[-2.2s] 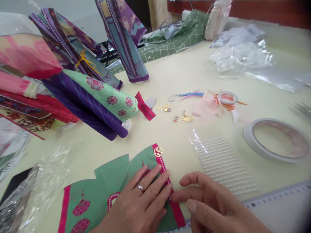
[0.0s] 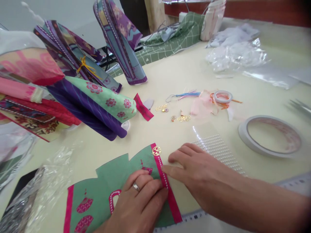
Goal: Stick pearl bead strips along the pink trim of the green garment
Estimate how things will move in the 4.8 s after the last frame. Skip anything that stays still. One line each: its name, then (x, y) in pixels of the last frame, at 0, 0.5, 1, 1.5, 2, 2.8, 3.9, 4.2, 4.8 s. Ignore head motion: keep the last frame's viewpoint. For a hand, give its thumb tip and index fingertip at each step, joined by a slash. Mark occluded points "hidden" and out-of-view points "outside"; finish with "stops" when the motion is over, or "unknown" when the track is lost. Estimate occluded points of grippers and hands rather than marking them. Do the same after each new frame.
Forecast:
left hand: (162, 195)/(169, 192) (162, 195)/(170, 191) (167, 195)/(173, 192) (166, 195)/(173, 191) (167, 195)/(175, 192) (172, 199)/(176, 193) (167, 206)/(167, 169) (167, 210)/(168, 172) outside/(166, 197)
right hand: (182, 180)/(173, 183) (175, 175)/(170, 176) (176, 174)/(172, 177) (175, 173)/(171, 177) (175, 173)/(173, 177) (176, 173)/(173, 176) outside/(169, 218) outside/(173, 229) outside

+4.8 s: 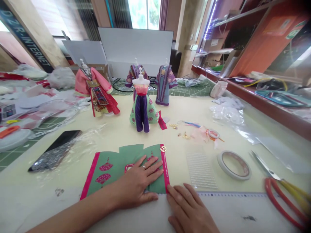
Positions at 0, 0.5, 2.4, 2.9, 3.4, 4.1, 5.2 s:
clear sheet of pearl bead stickers: (201, 168) (201, 168) hidden (192, 223) (186, 220) outside outside
right hand: (173, 210)/(168, 198) (184, 216)/(177, 205) unknown

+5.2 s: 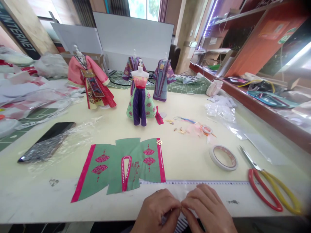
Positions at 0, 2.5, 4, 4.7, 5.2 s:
clear sheet of pearl bead stickers: (181, 216) (197, 176) (196, 170) stops
pearl bead strip: hidden (194, 189) (169, 182) (164, 182) (162, 183)
left hand: (176, 206)/(180, 217) (184, 188)/(193, 188) (165, 191)/(170, 198) (151, 181)/(154, 188) (151, 179)/(153, 185)
right hand: (188, 201)/(185, 211) (208, 194)/(204, 198) (184, 193)/(177, 188) (175, 197)/(171, 191) (171, 196)/(170, 193)

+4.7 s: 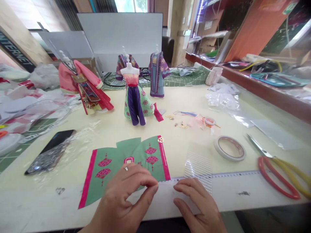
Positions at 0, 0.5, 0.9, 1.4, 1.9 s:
pearl bead strip: (166, 182) (164, 182) (163, 185) (161, 177) (161, 160)
left hand: (152, 182)/(155, 189) (151, 180)/(154, 187) (151, 181)/(153, 188) (153, 164)/(154, 171) (156, 145)/(157, 151)
right hand: (180, 196)/(175, 190) (176, 195)/(174, 192) (174, 194)/(171, 196) (173, 194)/(172, 201) (166, 174)/(164, 180)

